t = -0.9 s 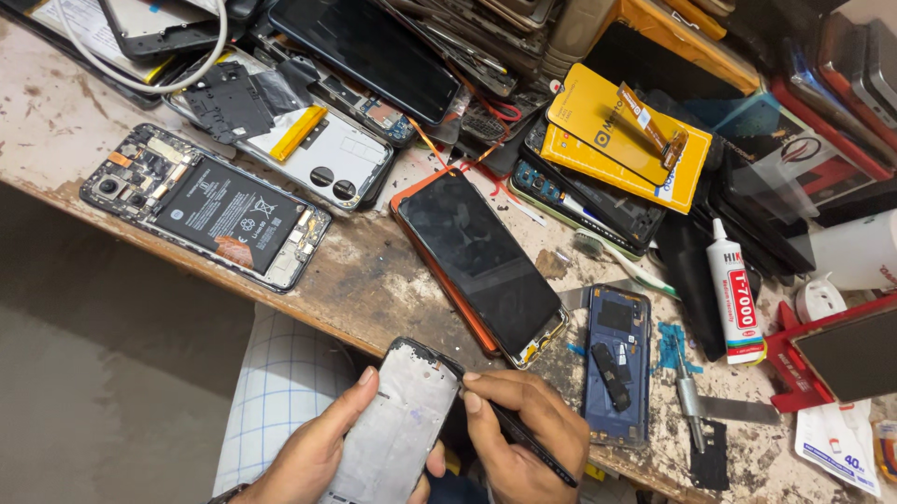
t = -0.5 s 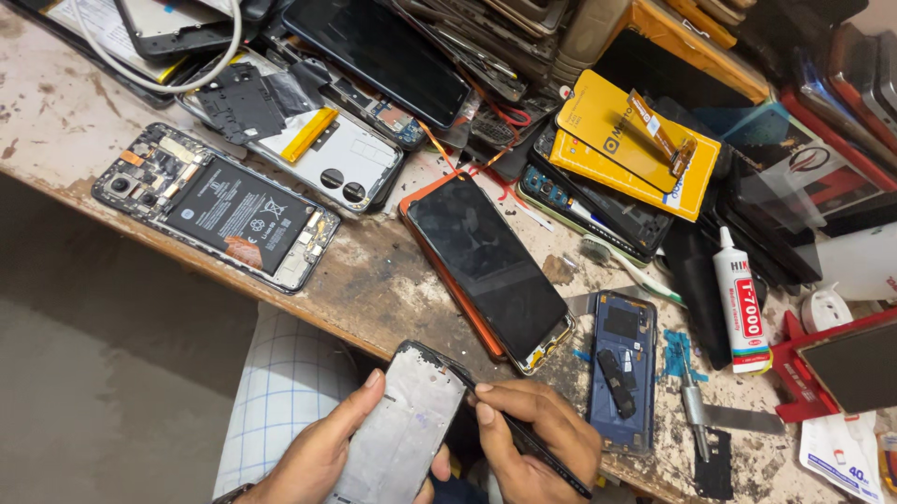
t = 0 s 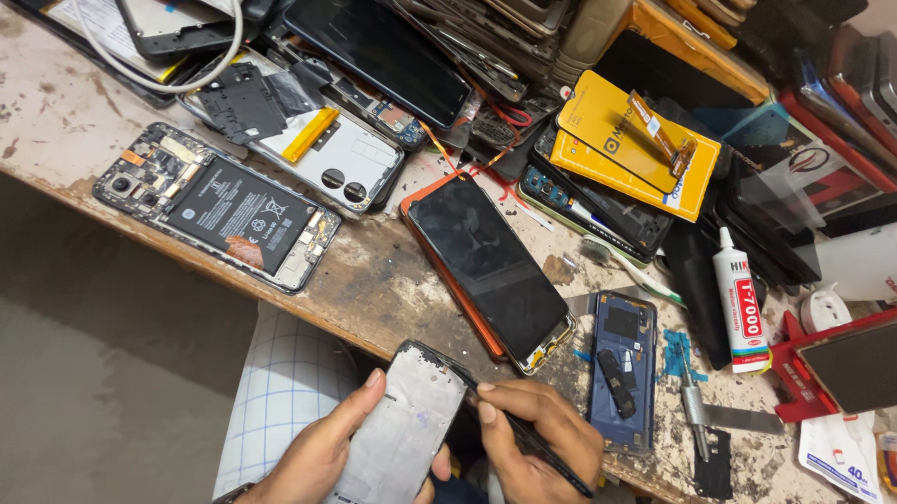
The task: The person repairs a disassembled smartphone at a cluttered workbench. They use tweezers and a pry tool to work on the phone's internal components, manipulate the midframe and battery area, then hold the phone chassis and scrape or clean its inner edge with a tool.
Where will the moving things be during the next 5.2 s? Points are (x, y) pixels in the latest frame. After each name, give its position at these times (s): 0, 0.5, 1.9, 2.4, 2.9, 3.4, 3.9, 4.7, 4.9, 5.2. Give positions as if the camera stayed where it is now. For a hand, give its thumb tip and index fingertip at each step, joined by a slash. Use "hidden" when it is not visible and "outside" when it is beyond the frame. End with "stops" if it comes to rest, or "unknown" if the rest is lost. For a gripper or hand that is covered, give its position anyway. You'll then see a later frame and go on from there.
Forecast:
black tweezers: (533, 441) (528, 440) (497, 425) (495, 415) (498, 417) (501, 411) (478, 408) (514, 413) stops
left hand: (374, 376)/(440, 420) (375, 374)/(440, 415) (377, 371)/(439, 413) (376, 368)/(439, 405) (380, 366)/(446, 400) (384, 367)/(446, 401) (392, 375)/(450, 407) (389, 371)/(451, 410) stops
right hand: (487, 402)/(491, 389) (482, 404)/(484, 390) (450, 387)/(456, 371) (443, 383)/(444, 367) (451, 381)/(461, 370) (457, 378)/(466, 370) (444, 378)/(453, 370) (468, 381)/(481, 375) stops

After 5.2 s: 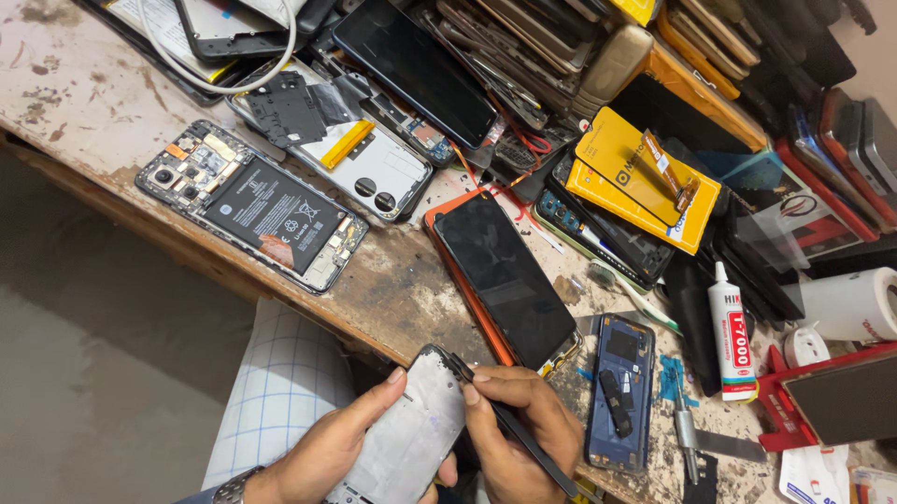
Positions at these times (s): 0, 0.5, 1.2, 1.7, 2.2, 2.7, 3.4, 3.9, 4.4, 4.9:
black tweezers: (513, 426) (521, 428) (501, 422) (516, 423) (489, 440) (514, 431) (514, 432) (513, 433) (506, 430) (572, 488)
left hand: (393, 375)/(451, 423) (396, 380)/(453, 422) (392, 367)/(448, 444) (392, 358)/(460, 427) (396, 355)/(461, 429) (393, 358)/(461, 405) (393, 361)/(461, 407) (393, 359)/(456, 408) (394, 362)/(454, 415) (387, 365)/(452, 412)
right hand: (469, 391)/(482, 386) (474, 392)/(486, 387) (457, 396)/(466, 388) (472, 392)/(482, 375) (456, 412)/(465, 388) (475, 389)/(486, 375) (475, 390)/(485, 377) (467, 389)/(478, 376) (464, 397)/(473, 383) (532, 437)/(543, 421)

